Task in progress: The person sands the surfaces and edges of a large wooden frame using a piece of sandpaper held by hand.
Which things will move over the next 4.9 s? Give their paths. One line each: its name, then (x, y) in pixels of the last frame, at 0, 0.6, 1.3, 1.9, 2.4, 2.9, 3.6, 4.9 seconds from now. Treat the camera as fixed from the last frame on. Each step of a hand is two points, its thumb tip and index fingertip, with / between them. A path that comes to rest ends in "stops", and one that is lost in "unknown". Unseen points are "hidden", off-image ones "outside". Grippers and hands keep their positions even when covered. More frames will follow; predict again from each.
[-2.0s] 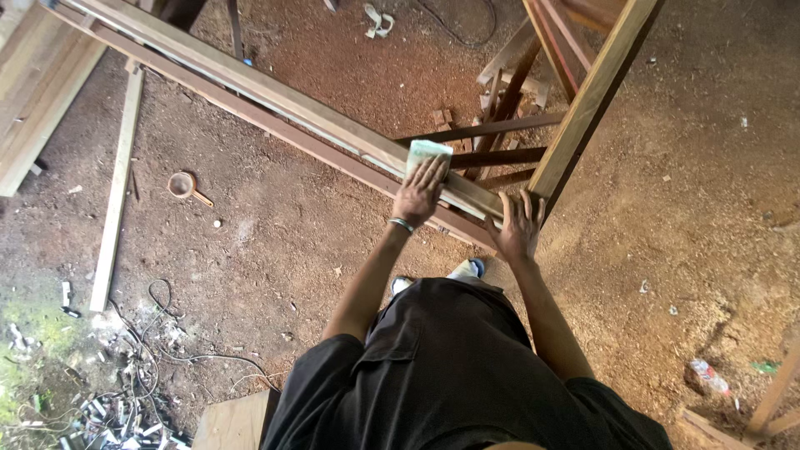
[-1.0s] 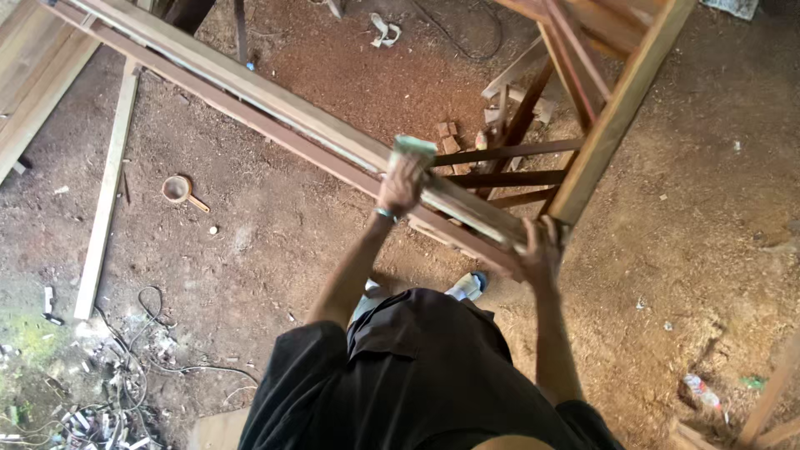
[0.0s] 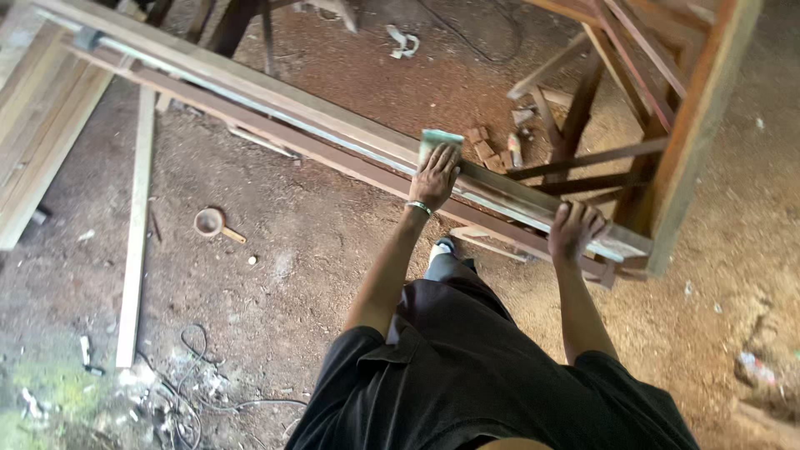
pale green sandpaper: (440, 146) (480, 168) (447, 165) (394, 143) (362, 118) (328, 111) (331, 113) (291, 93)
left hand: (456, 169)/(455, 149) (485, 186)/(495, 165) (452, 192)/(461, 170) (400, 172)/(407, 149) (375, 140)/(377, 118) (349, 129)/(347, 104) (349, 128)/(346, 105) (313, 109)/(308, 85)
right hand: (567, 197)/(577, 197) (574, 212)/(578, 210) (577, 209)/(576, 206) (446, 150)/(448, 148) (436, 146)/(465, 147) (448, 156)/(456, 179) (440, 161)/(446, 175) (360, 130)/(364, 114)

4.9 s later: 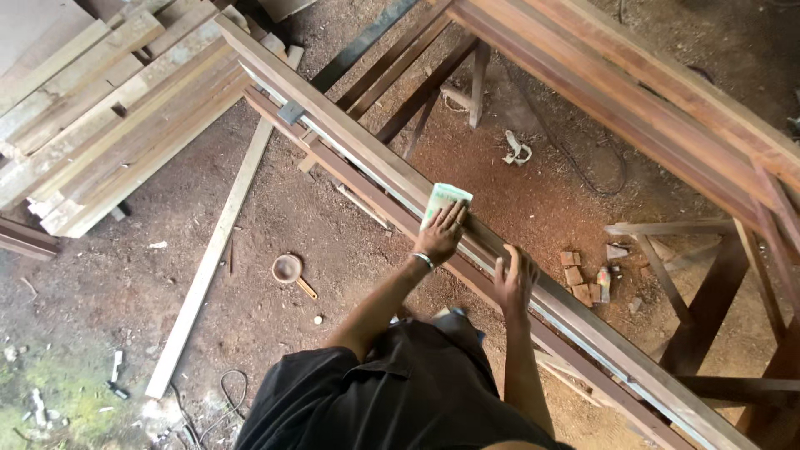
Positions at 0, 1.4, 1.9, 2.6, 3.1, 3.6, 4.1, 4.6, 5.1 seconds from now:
pale green sandpaper: (448, 204) (402, 162) (362, 135) (354, 132) (314, 91) (306, 92) (268, 43) (225, 35) (315, 125)
left hand: (464, 226)/(467, 203) (397, 185)/(414, 168) (372, 159)/(375, 137) (364, 151)/(372, 130) (326, 111)/(330, 90) (310, 121)/(316, 97) (274, 58)/(285, 42) (245, 52)/(247, 33) (315, 150)/(328, 134)
right hand: (500, 260)/(509, 246) (470, 228)/(481, 220) (426, 179)/(430, 179) (403, 191)/(414, 196) (408, 186)/(417, 197) (424, 175)/(428, 196) (422, 165)/(431, 192) (417, 202)/(420, 217) (383, 169)/(387, 171)

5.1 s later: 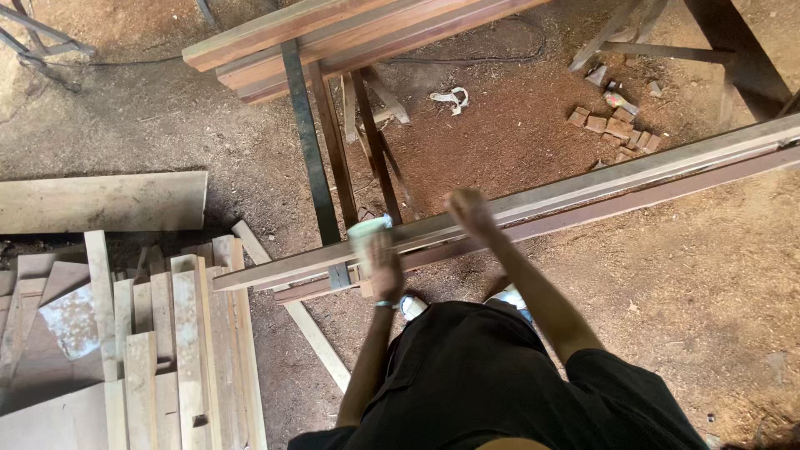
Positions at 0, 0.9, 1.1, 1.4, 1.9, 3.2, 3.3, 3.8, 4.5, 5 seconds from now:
pale green sandpaper: (370, 236) (419, 217) (420, 212) (472, 194) (502, 188) (491, 183) (497, 185) (491, 191) (550, 166) (508, 172)
left hand: (389, 251)/(386, 230) (380, 248)/(369, 218) (378, 244)/(366, 218) (373, 246)/(360, 218) (393, 241)/(379, 212) (437, 220)/(419, 207) (441, 224)/(419, 210) (442, 225)/(426, 204) (433, 199)/(419, 210) (413, 181)/(391, 190)
right hand: (448, 203)/(448, 201) (397, 252)/(408, 205) (408, 235)/(404, 209) (454, 220)/(458, 188) (492, 192)/(481, 195) (469, 197)/(482, 173) (476, 197)/(487, 174) (473, 207)/(481, 186) (527, 177)/(535, 155) (490, 200)/(491, 175)

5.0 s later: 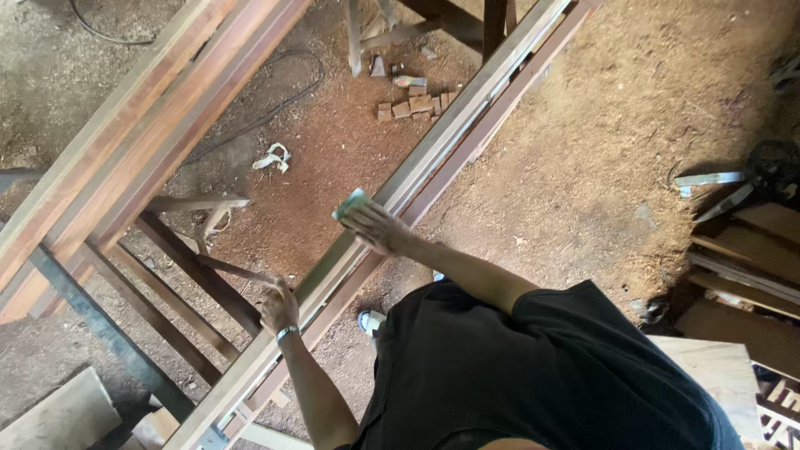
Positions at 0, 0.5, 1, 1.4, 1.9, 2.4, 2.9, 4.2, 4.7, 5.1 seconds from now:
pale green sandpaper: (354, 209) (357, 205) (385, 182) (396, 184) (400, 199) (410, 167) (421, 151) (434, 120) (442, 114) (458, 112)
left hand: (278, 271)/(273, 283) (285, 283)/(299, 307) (304, 269)/(313, 288) (324, 250)/(332, 264) (371, 223)/(373, 240) (352, 240)/(357, 256) (347, 241)/(353, 258) (361, 193)/(362, 207) (401, 164)/(404, 188) (412, 164)/(415, 187)
right hand: (355, 242)/(342, 221) (350, 235)/(341, 214) (375, 204)/(365, 188) (399, 209)/(382, 190) (403, 223)/(388, 206) (408, 190)/(394, 170) (409, 174)/(402, 151) (426, 141)/(414, 124) (441, 141)/(429, 123) (462, 134)/(443, 120)

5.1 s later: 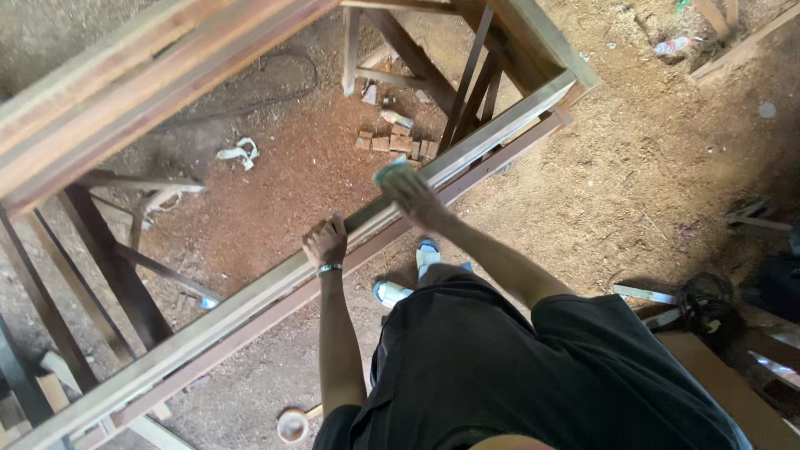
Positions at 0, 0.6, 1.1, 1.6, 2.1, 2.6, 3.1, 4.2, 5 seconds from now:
pale green sandpaper: (395, 176) (386, 170) (409, 154) (437, 147) (442, 127) (440, 133) (447, 116) (445, 136) (454, 128)
left hand: (337, 213)/(337, 232) (321, 214)/(322, 231) (313, 217)/(305, 240) (329, 178)/(301, 176) (411, 251)/(373, 229) (394, 287)/(351, 255) (426, 289)/(386, 257) (505, 173)/(494, 135) (418, 181)/(396, 164)
right hand: (394, 199)/(379, 180) (380, 198)/(373, 172) (405, 178)/(392, 158) (443, 176)/(426, 158) (441, 158)/(431, 135) (439, 160)/(430, 138) (444, 147)/(435, 125) (443, 163)/(434, 142) (452, 154)/(443, 132)

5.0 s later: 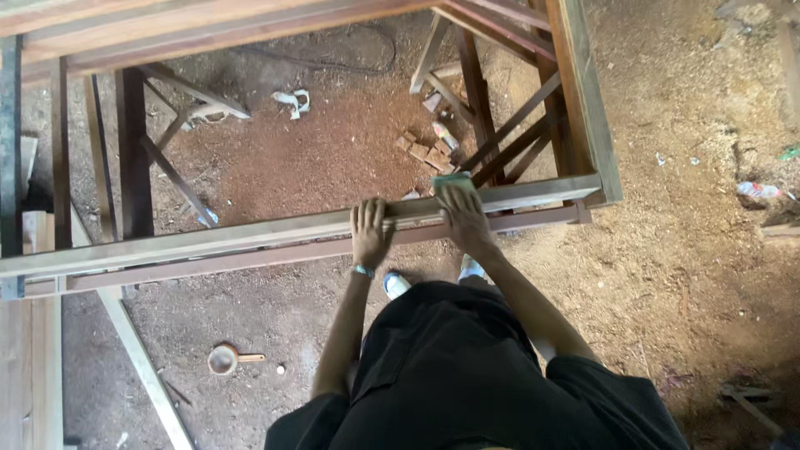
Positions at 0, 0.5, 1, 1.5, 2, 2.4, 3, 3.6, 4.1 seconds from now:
pale green sandpaper: (454, 189) (461, 190) (478, 180) (487, 189) (513, 185) (552, 185) (581, 182) (608, 165) (591, 142)
left hand: (396, 220)/(382, 196) (393, 231)/(387, 199) (403, 226)/(387, 194) (438, 221)/(426, 195) (447, 223)/(424, 200) (446, 221)/(422, 199) (450, 219)/(425, 198) (477, 225)/(450, 193) (557, 202)/(529, 173)
right hand: (441, 211)/(441, 187) (445, 210)/(448, 187) (461, 199)/(461, 177) (482, 212)/(476, 193) (505, 210)/(501, 187) (537, 200)/(533, 181) (572, 205)/(578, 181) (582, 185)/(591, 160) (571, 173)/(574, 146)

